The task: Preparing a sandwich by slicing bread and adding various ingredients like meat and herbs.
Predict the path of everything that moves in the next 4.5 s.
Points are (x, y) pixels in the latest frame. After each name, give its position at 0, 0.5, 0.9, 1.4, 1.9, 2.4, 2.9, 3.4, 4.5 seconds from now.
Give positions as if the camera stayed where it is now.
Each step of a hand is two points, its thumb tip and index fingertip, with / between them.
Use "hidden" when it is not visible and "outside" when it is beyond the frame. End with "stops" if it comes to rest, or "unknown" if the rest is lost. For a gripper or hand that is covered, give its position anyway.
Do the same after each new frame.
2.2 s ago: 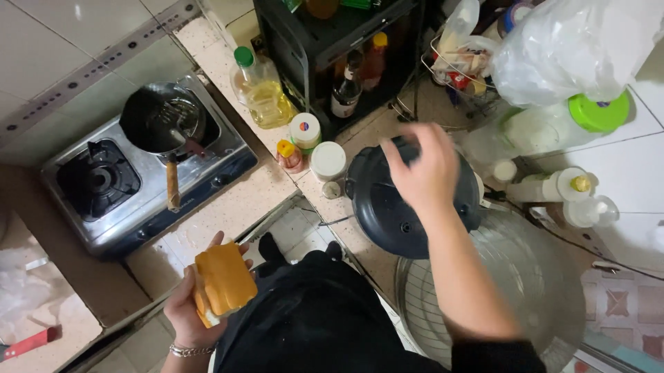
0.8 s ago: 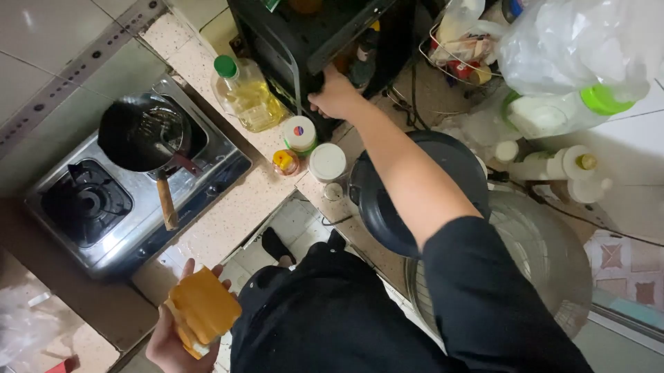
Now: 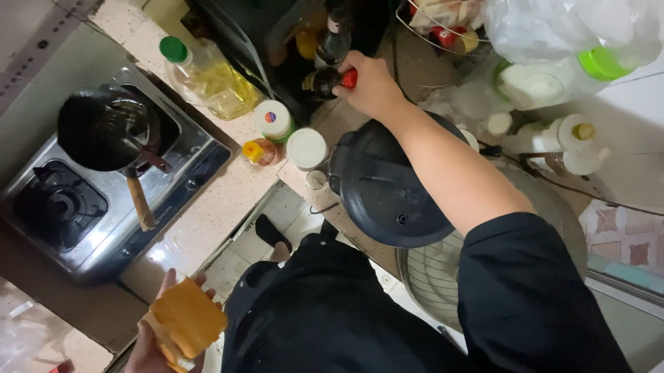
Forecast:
split bread roll: (187, 321) (191, 318) (182, 321) (188, 316) (197, 336) outside outside outside outside
dark sauce bottle with red cap: (326, 82) (302, 78) (293, 77) (293, 77) (293, 77) (293, 77) (293, 77) hidden hidden
metal pepper shaker: (316, 180) (316, 180) (316, 180) (316, 177) (302, 192) (253, 342) outside outside outside
left hand: (145, 314)/(174, 272) (146, 313)/(179, 269) (134, 319)/(171, 275) (140, 313)/(178, 273) (156, 339)/(184, 292) outside outside outside outside
right hand: (334, 90)/(339, 74) (301, 84)/(297, 59) (287, 146)/(290, 109) (294, 197)/(321, 188) (291, 200)/(303, 195) (268, 343)/(231, 316) outside outside outside

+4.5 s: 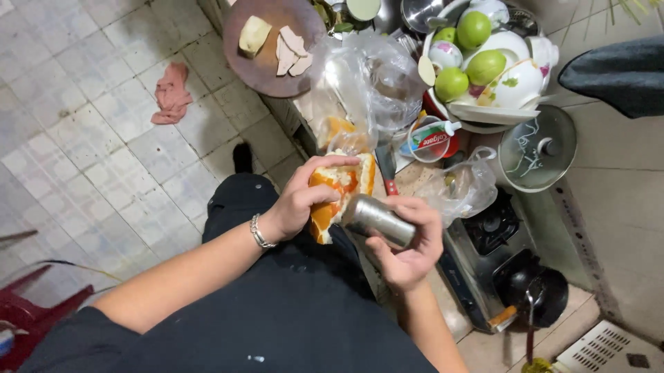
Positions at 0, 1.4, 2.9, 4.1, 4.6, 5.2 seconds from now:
split bread roll: (340, 190) (252, 21) outside (192, 2) (204, 11) outside
metal pepper shaker: (380, 222) (362, 171) stops
pork roll slice: (293, 40) (293, 40) outside outside outside outside
pork roll slice: hidden hidden hidden (285, 57) (284, 56) outside
left hand: (336, 195)/(356, 152) (241, 13)/outside outside outside (186, 6)/outside (196, 3)/outside
right hand: (379, 247)/(413, 216) (278, 36)/(301, 16) outside (281, 72)/(304, 65) (288, 63)/(295, 61) outside

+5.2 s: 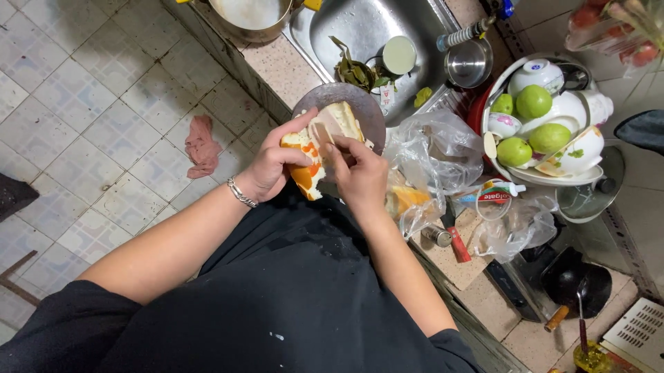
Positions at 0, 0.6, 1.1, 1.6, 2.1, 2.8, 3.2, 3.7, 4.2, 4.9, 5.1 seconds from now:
split bread roll: (320, 145) (314, 144) (291, 134) (285, 139) (291, 139) (305, 144) (272, 132) (274, 141) (292, 137) (308, 137) (302, 134)
pork roll slice: (331, 122) (325, 120) (297, 111) (288, 116) (296, 117) hidden hidden hidden hidden hidden hidden
pork roll slice: (323, 138) (320, 137) (298, 131) (290, 138) (294, 138) hidden hidden hidden hidden hidden hidden
pork roll slice: hidden hidden (362, 152) (366, 151) (375, 143) (325, 134) (284, 115) (284, 126) (303, 120) (321, 122) (313, 116)
pork roll slice: hidden hidden (357, 132) (357, 132) (357, 132) (356, 130) (355, 129) (351, 137) (346, 124) (333, 113) (323, 107)
left hand: (310, 167)/(314, 110) (295, 164)/(308, 102) (274, 153)/(280, 96) (268, 159)/(270, 105) (273, 158)/(275, 104) (288, 165)/(295, 105) (256, 156)/(256, 97) (258, 164)/(256, 107) (272, 162)/(277, 98) (276, 168)/(306, 95) (264, 163)/(294, 88)
right hand: (331, 146)/(333, 140) (324, 149)/(334, 143) (380, 130)/(386, 123) (358, 159)/(376, 148) (366, 152)/(371, 151) (332, 129)/(339, 122) (344, 139)/(363, 125) (338, 143)/(355, 136) (347, 132)/(355, 119) (340, 152)/(325, 145) (387, 138)/(386, 128)

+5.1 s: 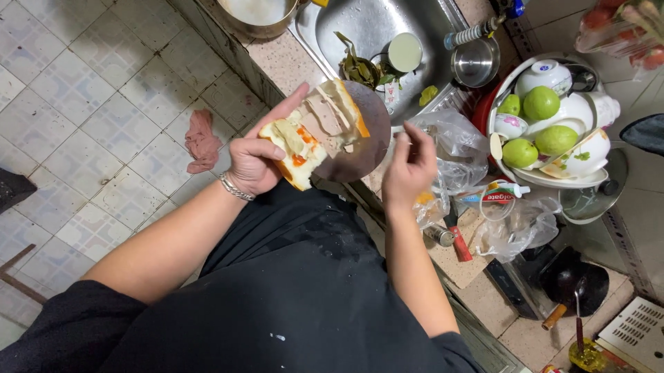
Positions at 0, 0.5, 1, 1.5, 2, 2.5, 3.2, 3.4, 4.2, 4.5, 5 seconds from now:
split bread roll: (314, 133) (301, 132) (322, 130) (347, 144) (350, 158) (313, 152) (349, 160) (360, 157) (361, 139) stops
chunk of pork roll: (331, 131) (331, 131) (331, 131) (331, 131) (331, 131) (331, 131) (331, 131) (331, 131) (318, 132) (375, 157) hidden
pork roll slice: (325, 114) (312, 115) (333, 115) (361, 129) (362, 146) (325, 138) hidden hidden hidden hidden hidden
pork roll slice: (336, 106) (324, 107) (345, 108) (375, 124) (379, 143) (339, 133) hidden hidden hidden hidden hidden
pork roll slice: hidden (349, 142) (322, 161) (337, 170) (338, 179) (302, 168) hidden hidden hidden hidden hidden
left hand: (276, 163)/(306, 86) (265, 162)/(292, 85) (282, 157)/(313, 87) (307, 171)/(351, 97) (310, 178)/(352, 103) (283, 169)/(322, 101) (353, 145)/(339, 110) (359, 159)/(336, 102) (317, 149)/(316, 119) (371, 175)/(384, 138) (416, 185)/(422, 179)
right hand: (398, 137)/(397, 127) (346, 144)/(355, 132) (326, 171)/(332, 158) (344, 162)/(339, 159) (334, 174)/(438, 135) (389, 185)/(406, 173) (325, 187)/(370, 161) (357, 170)/(378, 156) (359, 147)/(383, 156) (367, 187)/(370, 187) (404, 233)/(412, 230)

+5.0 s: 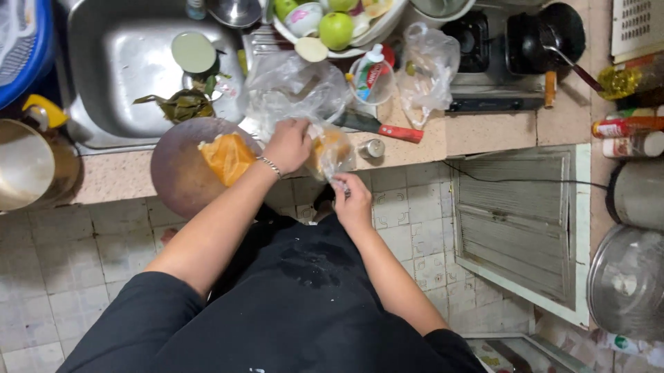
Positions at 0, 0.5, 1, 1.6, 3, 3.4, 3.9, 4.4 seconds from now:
clear plastic bag with bread: (330, 151) (335, 149) (358, 177) (537, 269) hidden outside outside outside
domed mesh food cover: (630, 282) (630, 282) (630, 282) (630, 282) (652, 277) outside outside outside
left hand: (309, 137)/(311, 126) (308, 140)/(297, 120) (353, 222)/(338, 157) (487, 288)/(508, 298) (585, 255)/(565, 262) (617, 265)/(612, 279) outside outside
right hand: (334, 184)/(335, 177) (357, 170)/(367, 152) (358, 188)/(365, 170) (480, 259)/(471, 255) unknown

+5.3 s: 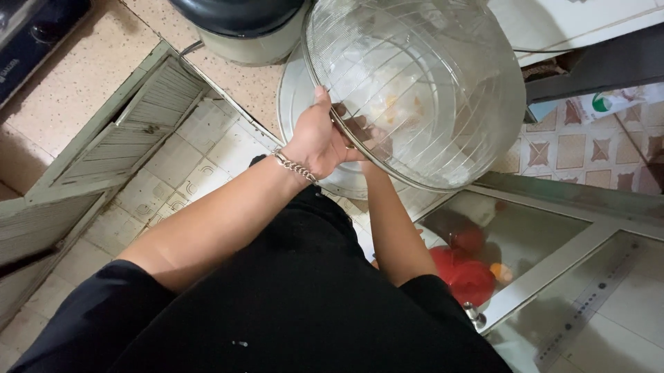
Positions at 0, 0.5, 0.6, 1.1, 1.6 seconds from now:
domed mesh food cover: (415, 88) (408, 92) (410, 94) (405, 97) (373, 94)
small brown food scrap: hidden hidden hidden (360, 193) (409, 228)
left hand: (319, 87)/(346, 108) (311, 95)/(333, 115) (310, 100)/(332, 119) (297, 114)/(316, 128) (279, 135)/(289, 141)
right hand: (371, 129)/(357, 119) (366, 146)/(364, 146) (364, 149)/(365, 147) (354, 186)/(364, 178) (411, 230)/(408, 234)

